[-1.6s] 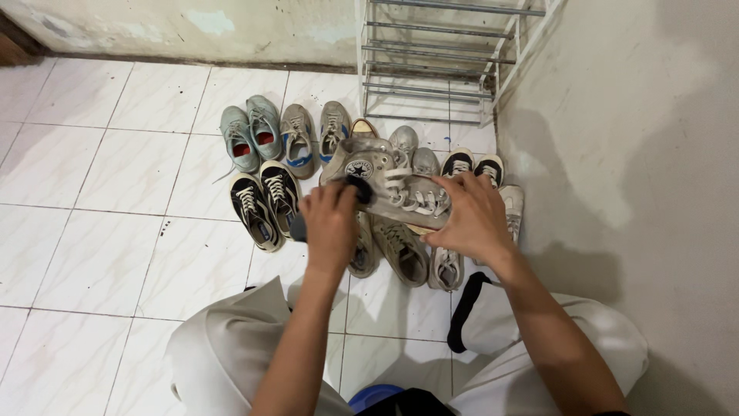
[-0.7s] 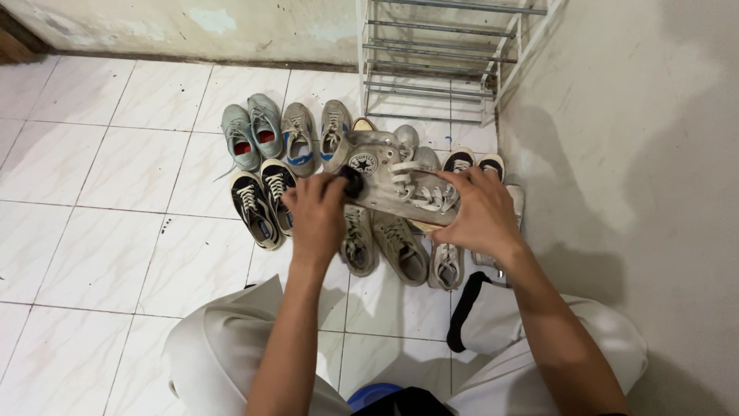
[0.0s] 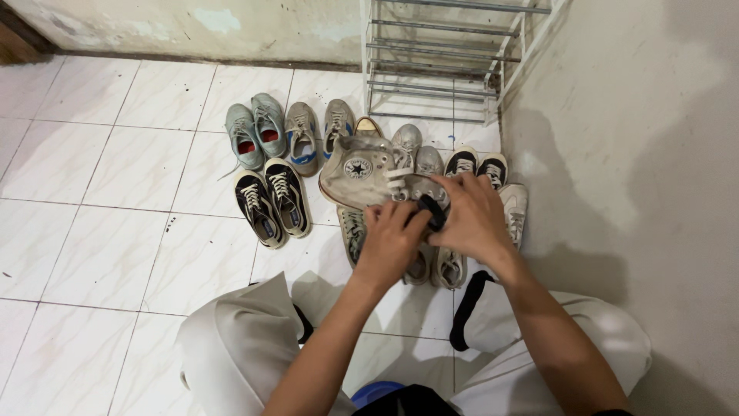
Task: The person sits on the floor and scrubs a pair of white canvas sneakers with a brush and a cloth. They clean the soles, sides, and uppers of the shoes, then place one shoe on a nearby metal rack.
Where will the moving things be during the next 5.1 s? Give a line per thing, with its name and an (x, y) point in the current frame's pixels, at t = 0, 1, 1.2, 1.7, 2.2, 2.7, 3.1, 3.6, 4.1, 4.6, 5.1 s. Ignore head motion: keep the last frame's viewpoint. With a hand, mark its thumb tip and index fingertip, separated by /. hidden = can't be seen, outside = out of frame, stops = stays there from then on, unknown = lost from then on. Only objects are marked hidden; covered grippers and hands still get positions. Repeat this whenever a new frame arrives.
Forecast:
dirty white high-top canvas sneaker: (390, 185) (386, 190) (398, 198) (418, 210) (418, 229) (425, 227) (427, 223) (420, 231) (421, 231) (419, 233) (421, 225)
dark grey and yellow cleaning cloth: (425, 213) (329, 189) (338, 190) (370, 200) (360, 213) (397, 206) (383, 209) (390, 199) (398, 199) (390, 201) (382, 203)
left hand: (417, 237)/(426, 213) (331, 181)/(318, 174) (344, 188)/(329, 175) (372, 198)/(358, 183) (393, 202)/(388, 186) (410, 217)/(401, 202) (379, 197)/(381, 190) (380, 194)/(370, 169) (398, 207)/(388, 184) (404, 210)/(391, 200) (385, 209)/(378, 206)
right hand: (434, 239)/(434, 178) (418, 248)/(432, 182) (418, 204)/(426, 178) (434, 182)/(429, 184) (420, 193)/(418, 210) (429, 192)/(426, 201) (441, 184)/(439, 194) (424, 194)/(425, 209) (431, 193)/(428, 205) stops

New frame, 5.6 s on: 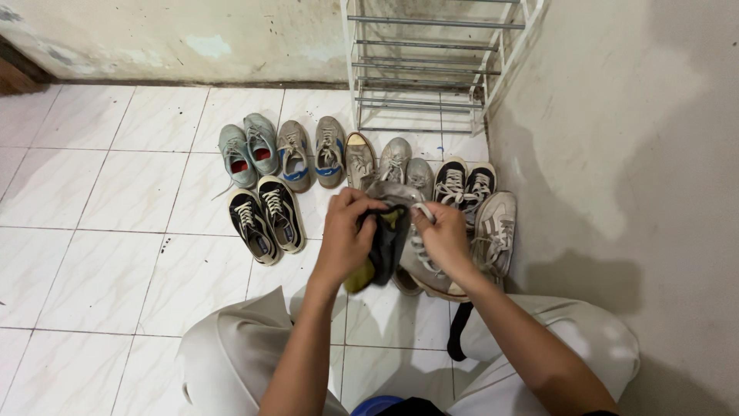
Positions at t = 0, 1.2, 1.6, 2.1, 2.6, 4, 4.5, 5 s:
dark grey and yellow cleaning cloth: (381, 240) (397, 217) (396, 223) (390, 219) (411, 222) (410, 216) (359, 206) (382, 244)
left hand: (369, 218)/(380, 206) (406, 233)/(408, 212) (418, 237)/(414, 217) (381, 219)/(380, 200) (419, 239)/(414, 224) (417, 235)/(415, 219) (362, 211)/(353, 199) (418, 238)/(416, 222)
right hand: (413, 210)/(411, 222) (426, 200)/(416, 207) (434, 190)/(426, 202) (421, 200)/(416, 214) (431, 193)/(422, 205) (430, 219)/(415, 208) (429, 201)/(423, 215) (431, 217)/(418, 210)

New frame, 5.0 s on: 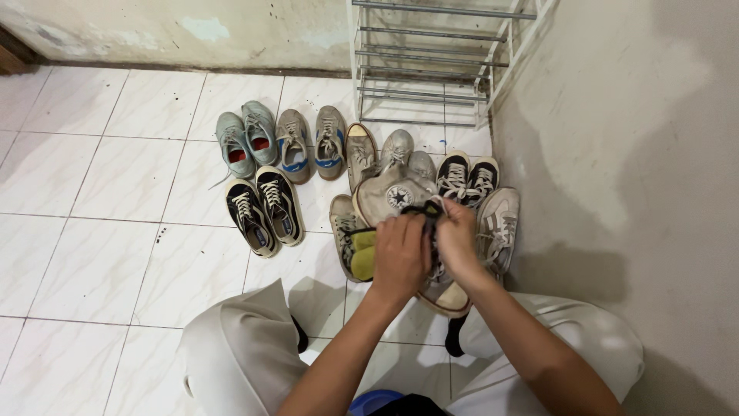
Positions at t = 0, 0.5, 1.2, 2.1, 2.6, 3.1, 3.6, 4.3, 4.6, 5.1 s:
dirty white high-top canvas sneaker: (416, 233) (423, 224) (413, 237) (419, 234) (436, 219) (412, 241) (431, 215) (415, 227) (420, 219) (413, 240)
dark grey and yellow cleaning cloth: (387, 238) (381, 210) (385, 196) (389, 220) (394, 211) (378, 207) (408, 221) (406, 219) (418, 221) (396, 222)
left hand: (424, 233)/(422, 217) (381, 211)/(377, 198) (385, 209)/(382, 190) (406, 224)/(406, 209) (395, 222)/(396, 203) (388, 208)/(378, 197) (411, 231)/(412, 216) (418, 228)/(417, 210) (424, 238)/(429, 218) (395, 208)/(391, 191)
right hand: (436, 213)/(423, 205) (444, 189)/(437, 204) (419, 208)/(420, 223) (431, 205)/(420, 205) (458, 181)/(450, 197) (424, 201)/(422, 219) (450, 181)/(444, 199) (431, 201)/(421, 205) (440, 188)/(432, 201) (415, 203)/(410, 217)

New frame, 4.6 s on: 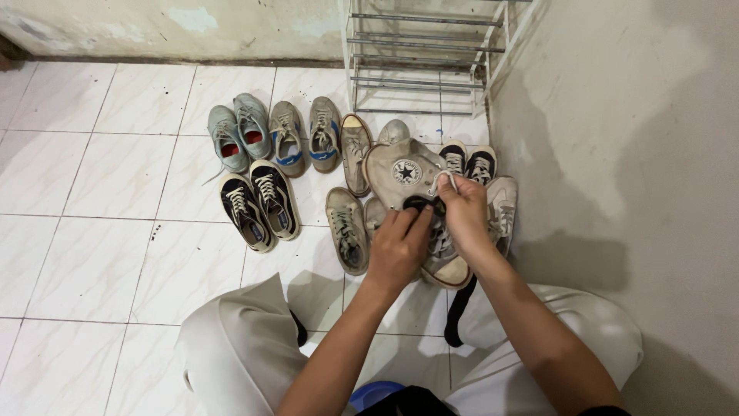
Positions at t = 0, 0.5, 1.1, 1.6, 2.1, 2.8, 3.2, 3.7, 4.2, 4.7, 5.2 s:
dirty white high-top canvas sneaker: (420, 208) (413, 229) (425, 205) (410, 237) (429, 196) (420, 202) (430, 201) (413, 230) (423, 208) (422, 218) (428, 204)
dark grey and yellow cleaning cloth: (418, 210) (395, 212) (422, 210) (386, 221) (435, 220) (415, 191) (419, 199) (372, 175) (407, 216) (379, 184) (407, 223)
left hand: (424, 228)/(429, 207) (394, 197)/(390, 180) (430, 226)/(431, 209) (390, 192)/(382, 177) (444, 232)/(439, 219) (430, 203)/(428, 184) (415, 207)/(414, 191) (378, 177)/(370, 165) (434, 226)/(434, 210) (380, 186)/(375, 174) (442, 225)/(445, 207)
right hand: (440, 175)/(431, 190) (415, 192)/(410, 206) (449, 171)/(437, 183) (412, 197)/(410, 213) (458, 167)/(448, 183) (440, 184)/(434, 187) (457, 169)/(444, 180) (425, 190)/(425, 213) (445, 175)/(435, 192) (438, 180)/(433, 198) (454, 171)/(441, 181)

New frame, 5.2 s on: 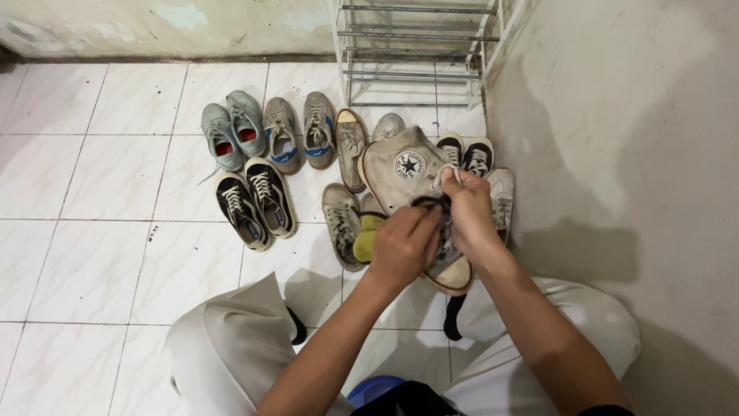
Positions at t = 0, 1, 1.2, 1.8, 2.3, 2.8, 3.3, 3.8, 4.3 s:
dirty white high-top canvas sneaker: (420, 203) (419, 222) (416, 214) (408, 204) (406, 198) (401, 208) (405, 209) (408, 205) (403, 210)
dark grey and yellow cleaning cloth: (398, 224) (395, 205) (417, 206) (350, 208) (356, 209) (354, 190) (370, 190) (374, 224) (356, 180)
left hand: (433, 225)/(436, 207) (415, 208)/(414, 196) (424, 219)/(425, 207) (316, 171)/(321, 178) (359, 177)/(337, 167) (373, 186)/(353, 173) (373, 194)/(365, 174) (411, 210)/(413, 187) (352, 191)/(352, 167)
right hand: (446, 170)/(433, 180) (425, 185)/(415, 193) (432, 175)/(422, 187) (425, 180)/(429, 197) (432, 172)/(429, 183) (417, 184)/(423, 188) (418, 188)/(419, 192) (422, 201)/(412, 196) (421, 190)/(414, 193)

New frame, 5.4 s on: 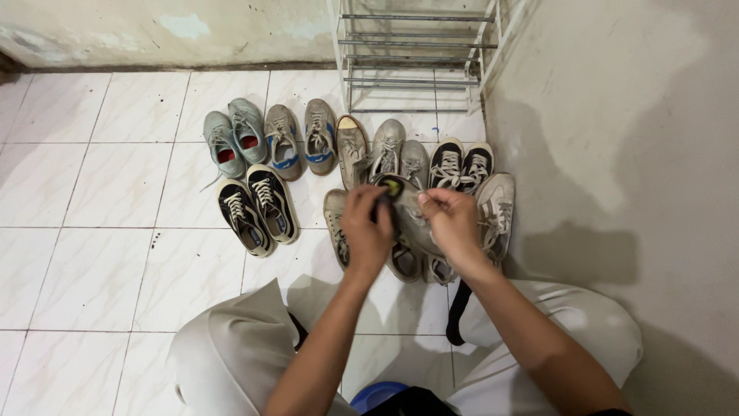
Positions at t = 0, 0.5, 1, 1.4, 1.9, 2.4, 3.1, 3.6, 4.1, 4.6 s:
dirty white high-top canvas sneaker: (413, 215) (419, 215) (414, 216) (421, 217) (413, 219) (416, 234) (389, 165) (399, 157) (401, 167) (391, 213)
dark grey and yellow cleaning cloth: (383, 196) (398, 199) (381, 194) (412, 225) (381, 243) (385, 257) (394, 244) (379, 243) (368, 256) (377, 270)
left hand: (381, 202)/(382, 188) (400, 212)/(402, 194) (379, 205)/(381, 189) (408, 215)/(412, 200) (383, 201)/(385, 188) (407, 227)/(401, 214) (405, 199)/(389, 185) (395, 200)/(380, 199) (401, 241)/(371, 192) (395, 273)/(375, 228)
right hand: (422, 198)/(418, 201) (434, 191)/(425, 195) (432, 190)/(428, 193) (431, 192)/(426, 192) (433, 203)/(414, 196) (416, 221)/(412, 211) (406, 233)/(427, 174) (403, 229)/(427, 181) (397, 222)/(422, 178) (384, 258)/(404, 224)

